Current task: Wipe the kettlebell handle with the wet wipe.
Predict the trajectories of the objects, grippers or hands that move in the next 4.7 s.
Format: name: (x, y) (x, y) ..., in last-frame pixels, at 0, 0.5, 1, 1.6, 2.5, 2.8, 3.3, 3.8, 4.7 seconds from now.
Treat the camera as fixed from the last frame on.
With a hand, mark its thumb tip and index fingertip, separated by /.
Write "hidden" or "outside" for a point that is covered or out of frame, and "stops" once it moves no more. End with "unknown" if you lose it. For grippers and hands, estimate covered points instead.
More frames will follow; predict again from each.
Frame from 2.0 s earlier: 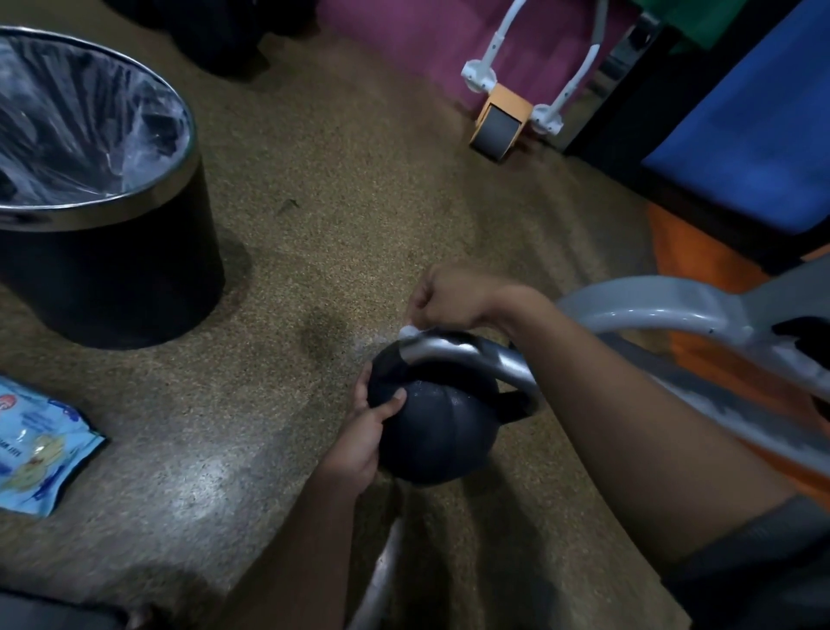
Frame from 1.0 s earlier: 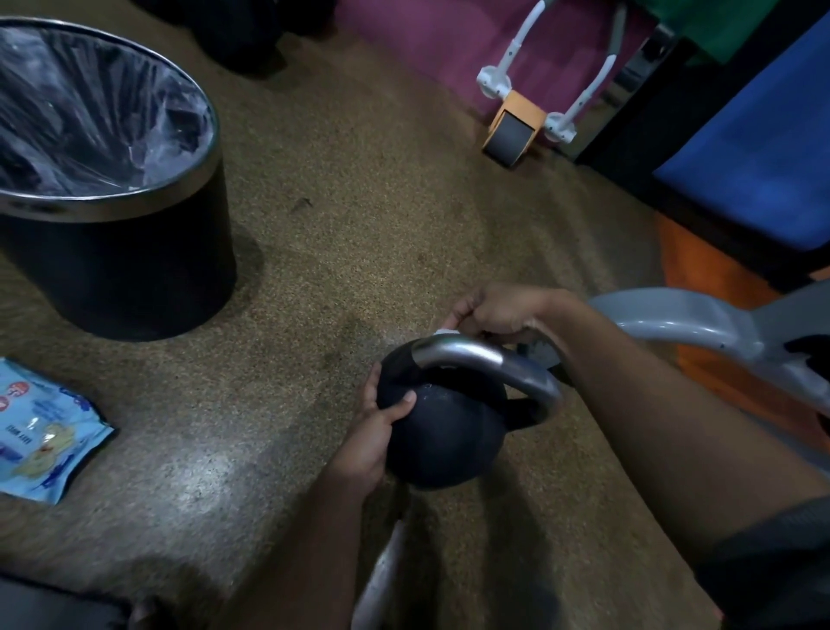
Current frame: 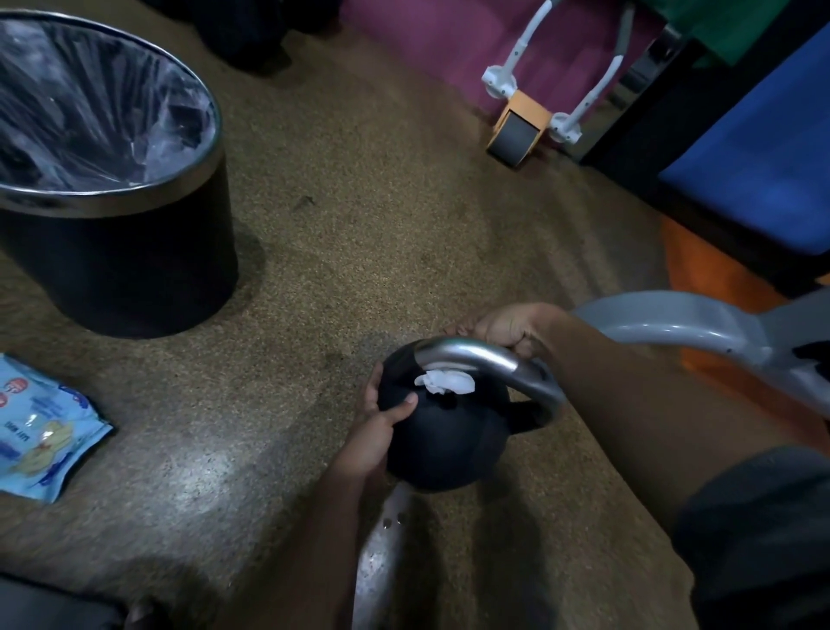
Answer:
white wet wipe: (446, 382) (445, 380) (465, 380) (451, 328) (421, 366) (411, 376) (410, 376) (407, 369) hidden
left hand: (423, 392)/(393, 353) (418, 396)/(392, 354) (420, 396)/(392, 352) (419, 393)/(392, 350) (415, 389)/(386, 350) (414, 393)/(388, 354) (400, 381)/(391, 355) (397, 384)/(390, 359) (392, 388)/(388, 359)
right hand: (462, 363)/(444, 365) (454, 365)/(438, 366) (459, 377)/(441, 373) (461, 333)/(443, 326) (429, 353)/(427, 364) (413, 369)/(420, 372) (420, 370)/(422, 383) (414, 359)/(411, 367) (393, 363)/(403, 362)

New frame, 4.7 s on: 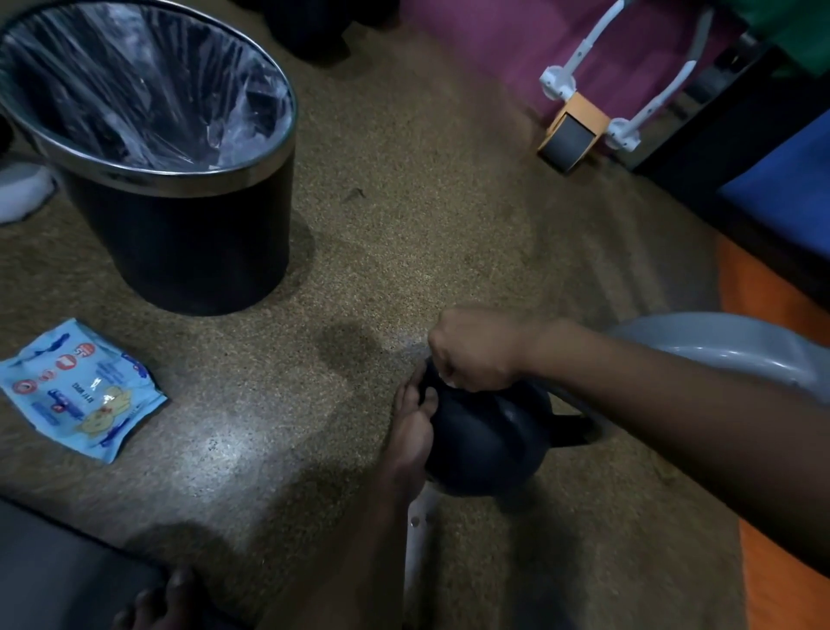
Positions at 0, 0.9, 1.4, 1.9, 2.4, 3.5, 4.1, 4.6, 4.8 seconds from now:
white wet wipe: hidden hidden (459, 385) (460, 358) (458, 351) (475, 342) (488, 337) (492, 338) (466, 342)
right hand: (445, 364)/(454, 364) (455, 386)/(461, 379) (457, 370)/(456, 381) (464, 346)/(453, 353) (462, 342)/(453, 347) (478, 337)/(481, 351) (470, 321)/(478, 340) (465, 326)/(475, 344) (445, 317)/(453, 342)

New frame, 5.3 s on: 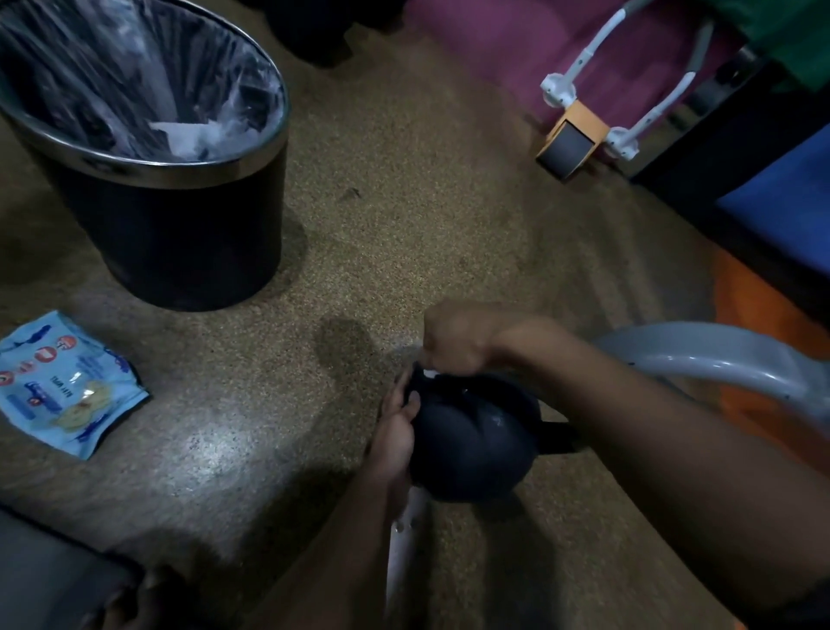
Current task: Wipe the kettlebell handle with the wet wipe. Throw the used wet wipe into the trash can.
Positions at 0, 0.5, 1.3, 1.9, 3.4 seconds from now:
white wet wipe: (429, 373) (430, 376) (430, 370) hidden (223, 91)
left hand: (424, 383)/(418, 358) (410, 400)/(416, 369) (403, 402)/(408, 373) (402, 406)/(412, 382) (304, 316)/(317, 288)
right hand: (416, 353)/(441, 359) (412, 352)/(427, 345) (420, 377)/(423, 366) (416, 385)/(406, 376) outside

